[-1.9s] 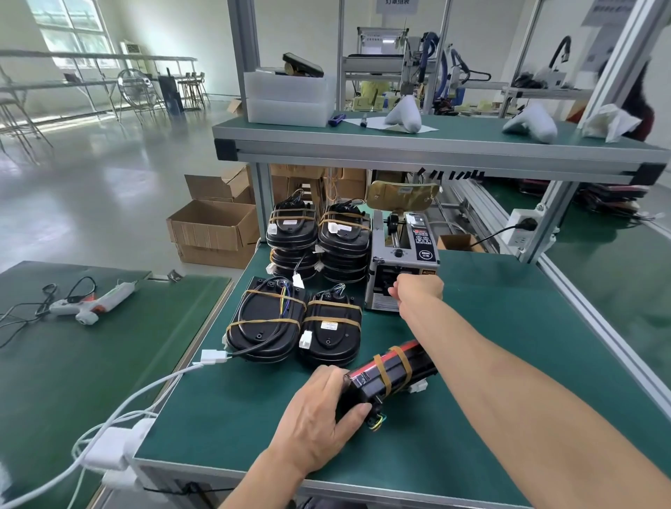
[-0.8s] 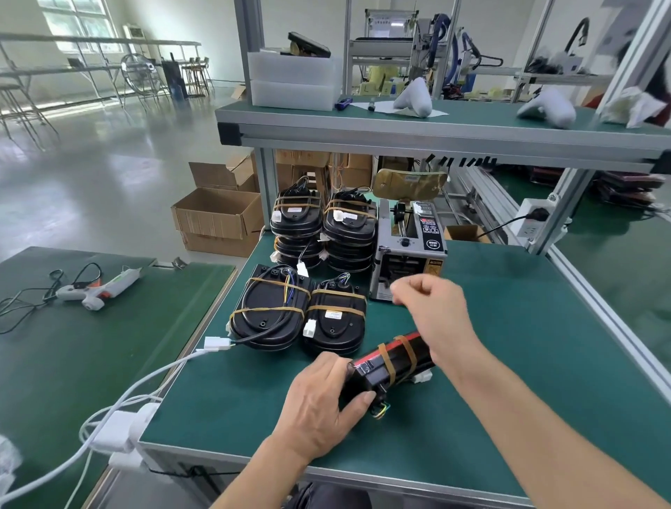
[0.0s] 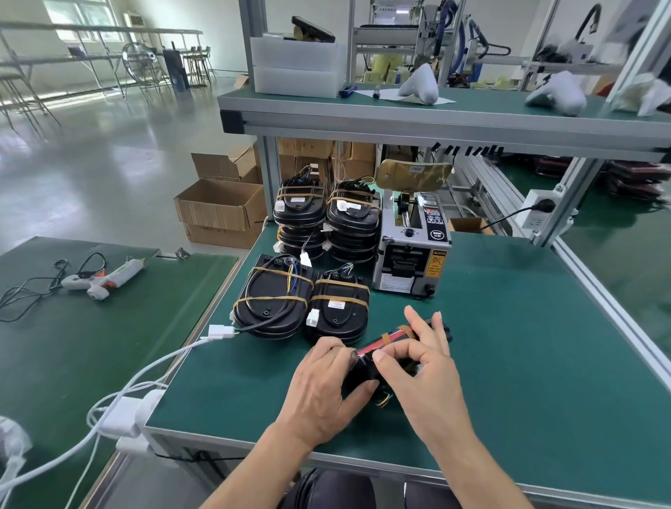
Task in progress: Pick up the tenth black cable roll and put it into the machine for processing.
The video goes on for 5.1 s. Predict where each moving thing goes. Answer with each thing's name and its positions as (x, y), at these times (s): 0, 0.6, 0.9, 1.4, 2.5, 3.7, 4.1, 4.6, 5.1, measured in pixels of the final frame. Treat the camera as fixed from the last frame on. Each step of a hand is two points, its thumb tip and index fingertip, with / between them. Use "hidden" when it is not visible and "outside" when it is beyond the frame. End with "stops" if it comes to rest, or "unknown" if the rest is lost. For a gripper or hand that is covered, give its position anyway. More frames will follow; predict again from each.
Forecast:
black oval cable unit with red stripe and rubber bands: (382, 359) (382, 358) (382, 358) (382, 358) (384, 357) (383, 360) (398, 354) stops
right hand: (375, 355)/(375, 360) (373, 355)/(373, 359) (373, 353)/(373, 355) (375, 358)/(377, 358) (379, 356)/(388, 358) (393, 334)/(398, 336) (421, 268)/(416, 268) (405, 261)/(414, 263) (403, 257)/(415, 263)

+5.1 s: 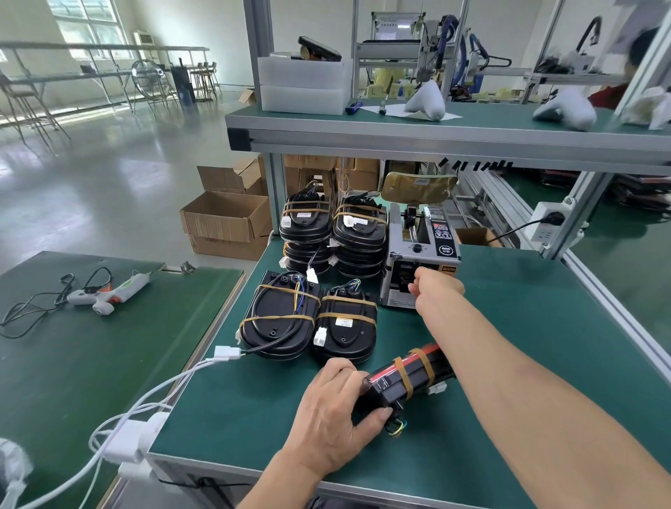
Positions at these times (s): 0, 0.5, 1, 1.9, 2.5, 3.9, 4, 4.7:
right hand: (411, 273)/(423, 279) (428, 282)/(431, 283) (448, 348)/(448, 349) (446, 354)/(446, 359) (445, 353)/(444, 357) (447, 345)/(452, 341) (448, 346)/(451, 341) (462, 338)/(455, 327)

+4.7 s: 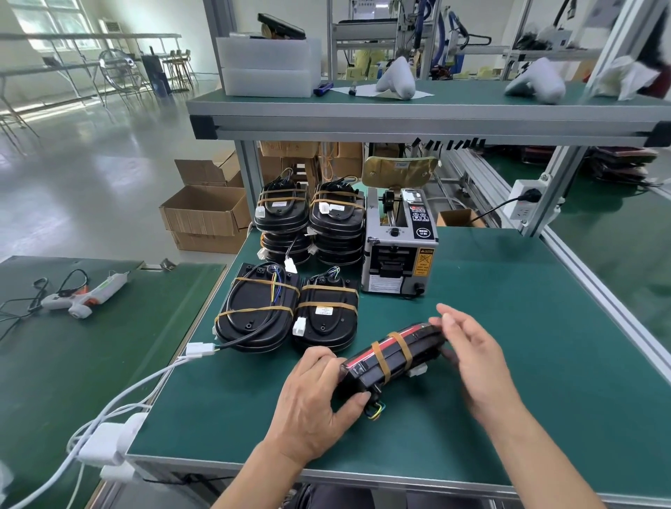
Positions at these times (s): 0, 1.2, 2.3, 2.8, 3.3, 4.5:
black oval cable unit with red stripe and rubber bands: (388, 359) (368, 349) (371, 356) (369, 356) (371, 357) (373, 361)
left hand: (364, 384)/(346, 379) (363, 385)/(347, 353) (366, 393)/(339, 376) stops
right hand: (439, 319)/(433, 309) (358, 358)/(364, 309) (398, 268)/(392, 264) (397, 260)/(400, 263) (403, 267)/(402, 271) (401, 318)/(399, 327)

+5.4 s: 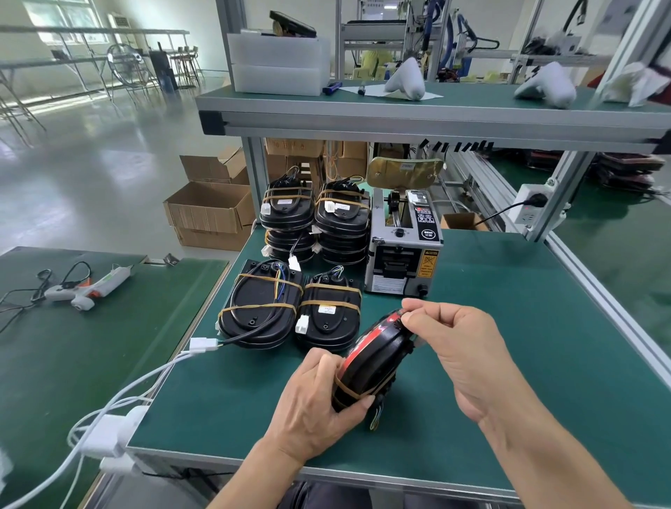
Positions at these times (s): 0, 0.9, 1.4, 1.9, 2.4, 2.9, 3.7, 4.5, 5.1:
left hand: (370, 390)/(343, 377) (370, 390)/(343, 377) (369, 392)/(343, 377) (369, 392)/(343, 377) (369, 392)/(344, 378) (369, 393)/(345, 379) (364, 388)/(344, 374) (366, 390)/(346, 350) (366, 398)/(351, 362)
right hand: (402, 321)/(402, 329) (402, 323)/(402, 325) (407, 329)/(400, 321) (402, 324)/(408, 311) (402, 318)/(397, 305) (390, 323)/(391, 308) (400, 316)/(381, 297) (337, 386)/(329, 347) (354, 309)/(349, 297)

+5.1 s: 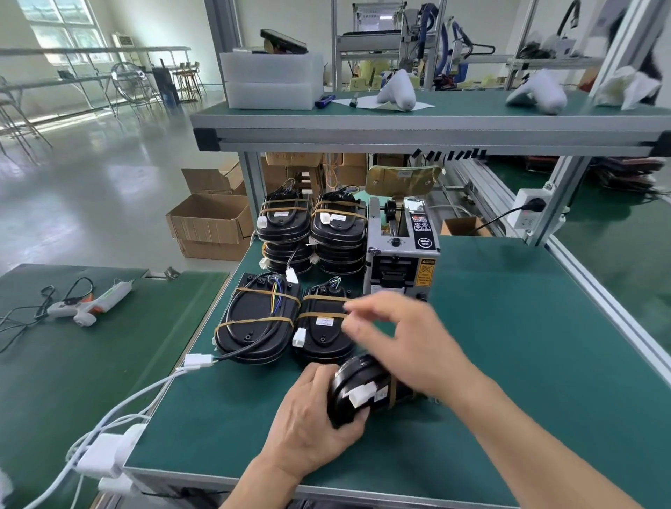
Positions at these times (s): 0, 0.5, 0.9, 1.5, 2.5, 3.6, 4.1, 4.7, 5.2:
black oval cable unit with red stripe and rubber bands: (377, 384) (391, 379) (389, 380) (388, 381) (380, 387) (376, 389) stops
right hand: (347, 323)/(343, 310) (406, 277)/(402, 276) (405, 276)/(401, 272) (396, 272)/(410, 273) (374, 340)/(377, 343) (377, 368)/(377, 389) (377, 371)/(379, 392) (376, 367)/(380, 385) (373, 364)/(379, 381)

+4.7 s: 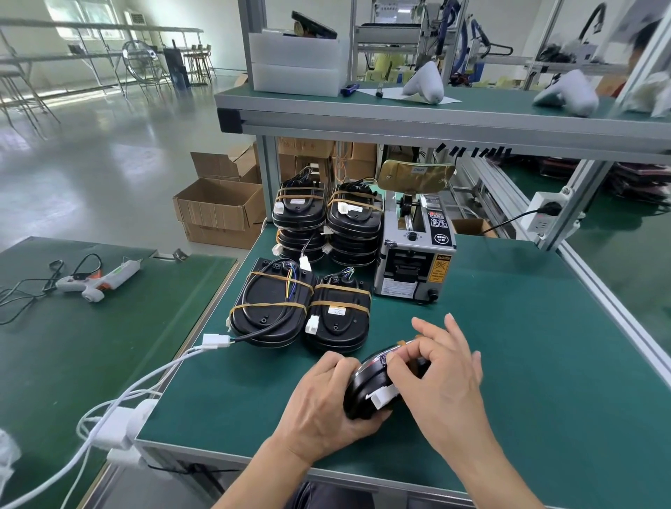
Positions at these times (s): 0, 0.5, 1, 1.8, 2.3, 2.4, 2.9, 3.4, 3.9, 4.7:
black oval cable unit with red stripe and rubber bands: (387, 378) (386, 378) (386, 377) (392, 375) (403, 374) (403, 373) (403, 374) (401, 375) (400, 374) (404, 370)
right hand: (392, 357)/(396, 374) (389, 354)/(395, 371) (393, 353)/(403, 360) (364, 369)/(403, 356) (421, 281)/(413, 285) (417, 281)/(410, 280) (417, 270)/(421, 264) (411, 266)/(421, 268) (408, 263)/(419, 270) (459, 330)/(463, 335)

